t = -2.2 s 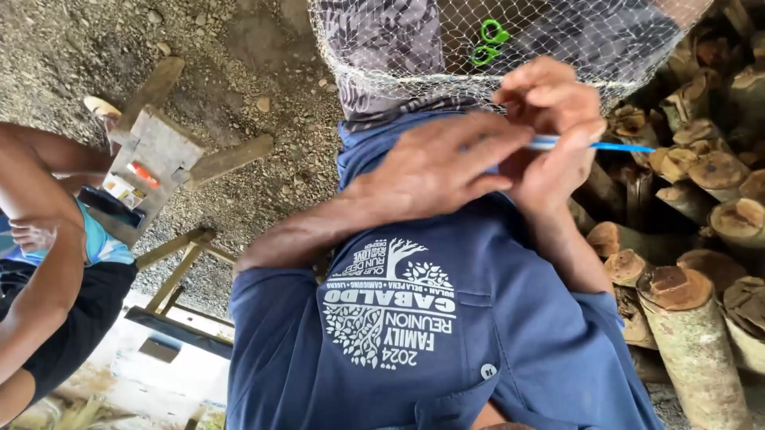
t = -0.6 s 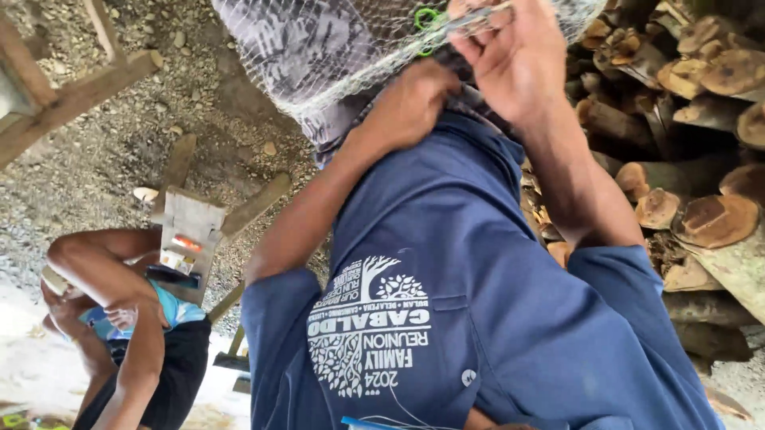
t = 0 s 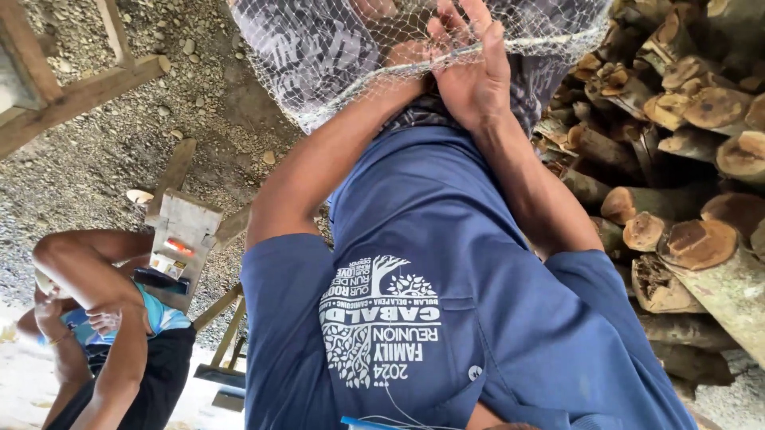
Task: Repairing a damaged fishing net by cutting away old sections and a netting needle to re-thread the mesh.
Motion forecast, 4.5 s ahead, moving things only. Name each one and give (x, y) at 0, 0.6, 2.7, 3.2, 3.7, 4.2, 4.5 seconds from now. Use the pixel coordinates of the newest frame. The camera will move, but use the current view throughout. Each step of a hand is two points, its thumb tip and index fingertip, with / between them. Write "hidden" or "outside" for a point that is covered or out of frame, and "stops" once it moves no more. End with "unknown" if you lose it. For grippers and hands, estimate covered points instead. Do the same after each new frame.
green-handled scissors: (418, 93) (401, 126) (398, 42) stops
white fishing net: (424, 42) (416, 53) (446, 73) stops
left hand: (431, 46)/(430, 48) (399, 150)/(390, 123) (358, 48)/(377, 27) (359, 55)/(370, 36) (374, 52)/(377, 35) (385, 35)/(376, 31) (373, 38)/(372, 38)
right hand: (500, 23)/outside (446, 25)/(437, 23) (458, 51)/(473, 41) (458, 53)/(474, 40) (459, 50)/(475, 37) (457, 51)/(475, 34) (454, 53)/(472, 29)

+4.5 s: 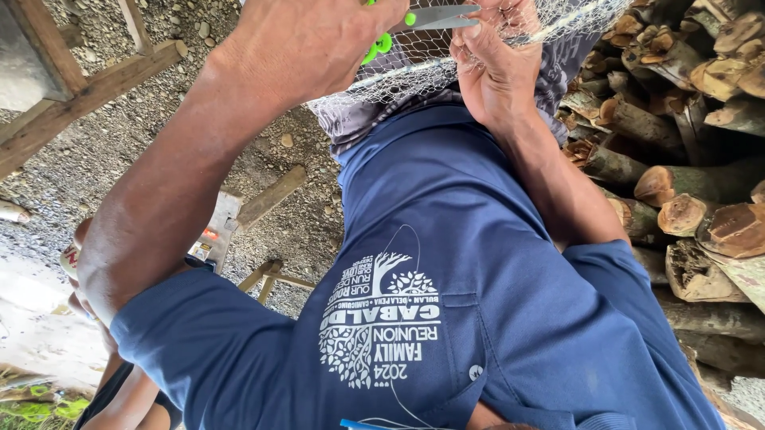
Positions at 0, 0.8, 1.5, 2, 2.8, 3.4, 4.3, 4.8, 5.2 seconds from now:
blue netting needle: (366, 425) (366, 425) (366, 425) (366, 425) (366, 425) (366, 425) (481, 182) (457, 34) (465, 26)
green-handled scissors: (404, 23) (398, 16) (423, 28) (423, 25) (447, 12) (450, 8) (459, 27) stops
white fishing net: (454, 54) (453, 33) (451, 38) (446, 40) (441, 20) (449, 20) (441, 34) (446, 27) (444, 25)
left hand: (375, 15)/(373, 16) (367, 40)/(382, 0) (390, 51)/(408, 11) (389, 38)/(412, 17) (426, 2)/outside (436, 86)/(435, 81) (471, 141)/(395, 189) (437, 59)/(437, 57) (448, 51)/(446, 53)
right hand: (466, 27)/outside (473, 24)/(479, 8) (477, 22)/(479, 21) (475, 18)/(478, 11) outside outside outside outside outside/(507, 3)

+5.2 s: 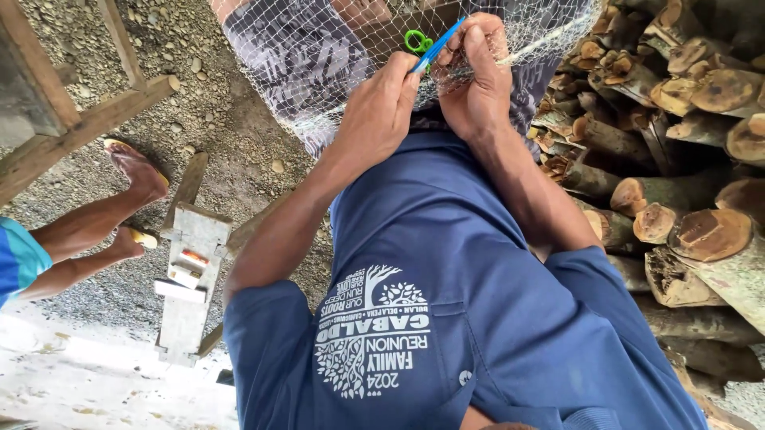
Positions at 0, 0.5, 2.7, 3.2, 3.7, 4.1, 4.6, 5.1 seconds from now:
blue netting needle: (430, 54) (438, 50) hidden hidden (414, 40) (396, 36) (450, 57) (428, 131)
white fishing net: (412, 54) (410, 46) (421, 70) (422, 69) (419, 71) (420, 70) (402, 58) (409, 67)
left hand: (416, 76)/(416, 78) (421, 79)/(423, 67) outside/(345, 7) outside/(349, 6) (394, 53)/(407, 32) (394, 48)/(411, 25) (462, 77)/(493, 27) (434, 133)/(440, 104)
right hand: (471, 30)/(467, 33) (463, 35)/(461, 34) (447, 71)/(457, 62) (446, 67)/(456, 59) (451, 66)/(457, 63) (451, 65)/(459, 61) (440, 66)/(443, 59) (436, 68)/(446, 70)

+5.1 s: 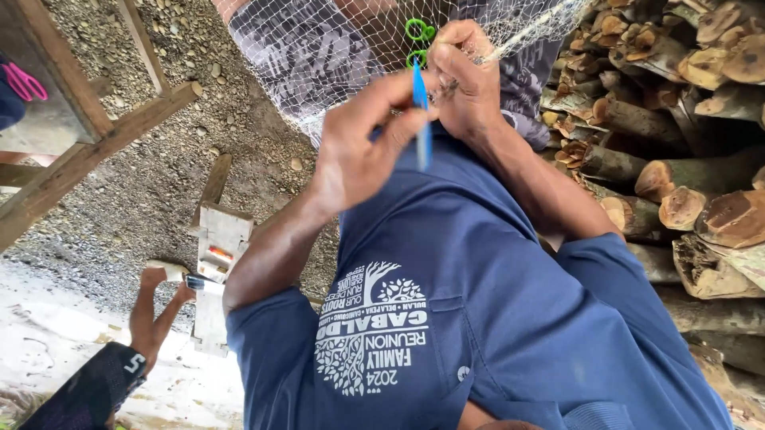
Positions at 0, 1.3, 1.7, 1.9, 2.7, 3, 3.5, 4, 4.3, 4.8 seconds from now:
blue netting needle: (421, 113) (346, 147) (367, 158) (371, 162) (352, 87) (384, 61) (451, 110) (413, 130) (411, 83) (409, 68)
white fishing net: (406, 50) (402, 63) (400, 66) (400, 66) (400, 61) (404, 58) (343, 64) (387, 59) (385, 54) (383, 48)
left hand: (425, 115)/(432, 85) (346, 151)/(355, 134) (367, 170)/(376, 156) (370, 173)/(376, 159) (364, 87)/(387, 74) (402, 62)/(408, 50) (438, 90)/(456, 72) (416, 106)/(423, 96) (406, 95)/(411, 89) (401, 78)/(408, 67)
right hand: (434, 50)/(445, 51) (426, 69)/(434, 65) (427, 70)/(438, 67) (425, 70)/(437, 65) (425, 67)/(436, 68) (428, 66)/(437, 65) (429, 62)/(438, 59) stops

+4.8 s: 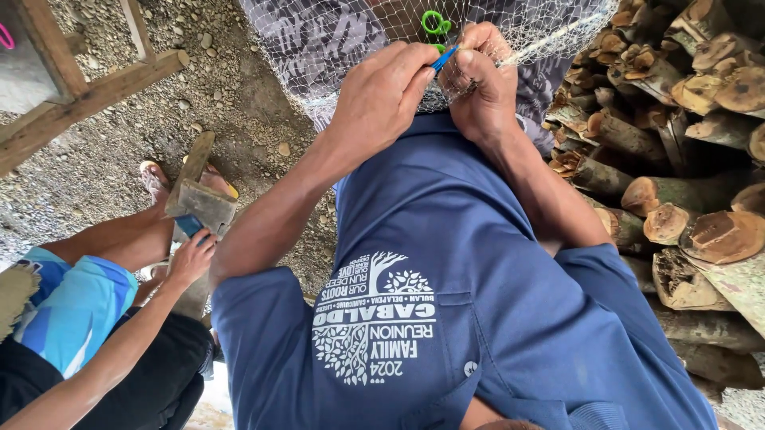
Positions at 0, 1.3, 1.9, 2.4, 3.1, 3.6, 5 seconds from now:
blue netting needle: (439, 62) (430, 137) (432, 165) (428, 164) (402, 169) (381, 80) (454, 102)
white fishing net: (412, 39) (425, 57) (424, 54) stops
left hand: (430, 71)/(436, 62) (438, 177)/(449, 166) (431, 171)/(434, 166) (428, 171)/(428, 176) (400, 175)/(407, 174) (402, 70)/(429, 65) (458, 144)/(462, 120)
right hand: (457, 53)/(467, 55) (445, 83)/(449, 81) (465, 31)/(471, 47) (469, 36)/(471, 47) (482, 33)/(486, 46) (495, 33)/(482, 33) (472, 69)/(469, 67)

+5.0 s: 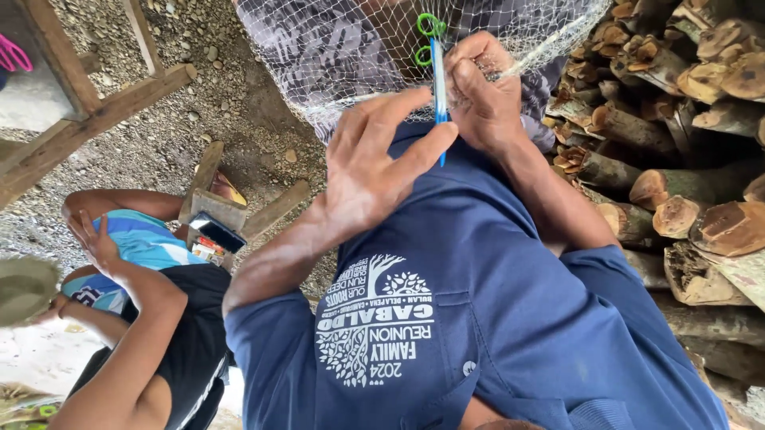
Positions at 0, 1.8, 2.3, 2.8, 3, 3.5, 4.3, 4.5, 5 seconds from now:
blue netting needle: (439, 102) (383, 10) (329, 10) (280, 10) (262, 10) (381, 25) (551, 167) (537, 142) (434, 124)
white fishing net: (416, 54) (433, 66) (427, 69) (425, 65) (428, 67) (425, 68) (411, 64) (413, 63) (417, 57)
left hand: (445, 143)/(448, 119) outside/(276, 43) unknown
right hand: (458, 68)/(457, 66) (452, 66)/(445, 67) (442, 76)/(447, 74) (446, 74)/(451, 72) (465, 68)/(462, 70) (463, 65)/(469, 69) (442, 71)/(449, 65) (453, 71)/(454, 63) (479, 44)/(467, 53)

